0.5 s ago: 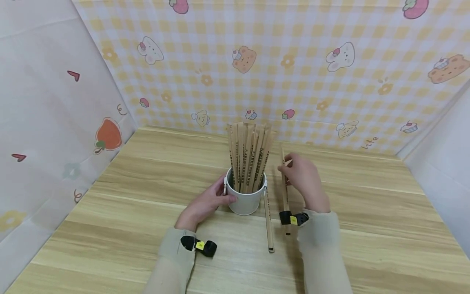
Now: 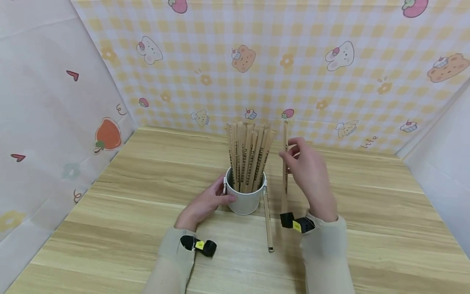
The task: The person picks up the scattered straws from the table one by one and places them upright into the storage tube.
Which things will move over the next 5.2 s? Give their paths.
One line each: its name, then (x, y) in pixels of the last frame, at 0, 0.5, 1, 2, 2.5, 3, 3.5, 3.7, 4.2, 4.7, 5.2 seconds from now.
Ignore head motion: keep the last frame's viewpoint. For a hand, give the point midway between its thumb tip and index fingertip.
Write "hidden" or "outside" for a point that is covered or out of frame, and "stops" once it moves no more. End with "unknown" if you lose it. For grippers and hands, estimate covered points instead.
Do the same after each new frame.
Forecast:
straw in brown paper wrapper: (285, 170) (289, 149) (297, 140) (265, 162) (264, 165) hidden hidden hidden hidden hidden hidden
right hand: (281, 148) (289, 137) (298, 130) (264, 152) (261, 159) (271, 164) (269, 168) (265, 172) (262, 175) (260, 179) (266, 184)

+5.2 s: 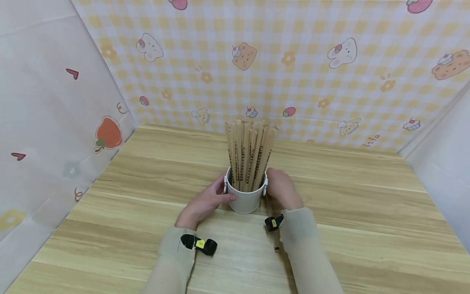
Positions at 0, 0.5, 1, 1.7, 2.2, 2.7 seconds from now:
straw in brown paper wrapper: (271, 210) (275, 204) (283, 183) (298, 140) (293, 137) (276, 147)
right hand: (266, 183) (269, 176) (282, 153) (306, 123) (300, 122) (282, 129)

